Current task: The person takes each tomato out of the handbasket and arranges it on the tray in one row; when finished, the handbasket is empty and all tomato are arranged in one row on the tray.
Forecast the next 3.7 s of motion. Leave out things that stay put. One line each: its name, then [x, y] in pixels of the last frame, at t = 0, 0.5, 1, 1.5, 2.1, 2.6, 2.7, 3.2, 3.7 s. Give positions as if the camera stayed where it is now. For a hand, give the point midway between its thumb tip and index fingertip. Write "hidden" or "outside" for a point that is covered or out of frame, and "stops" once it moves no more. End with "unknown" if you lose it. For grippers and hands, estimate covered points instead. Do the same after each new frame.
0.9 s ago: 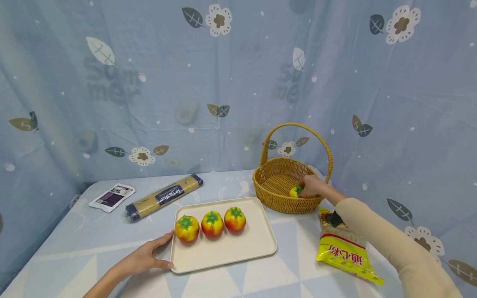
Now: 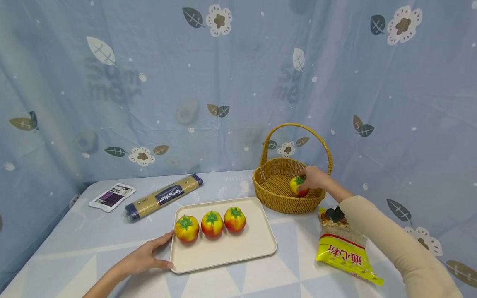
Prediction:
red and yellow tomato: [299, 186] [296, 182] [290, 183] [282, 191] [266, 203] [260, 210] [258, 211] [257, 216] [256, 216]
right hand: [295, 183] [292, 180] [288, 181] [280, 188] [265, 201] [259, 206] [258, 208] [254, 212] [254, 211]

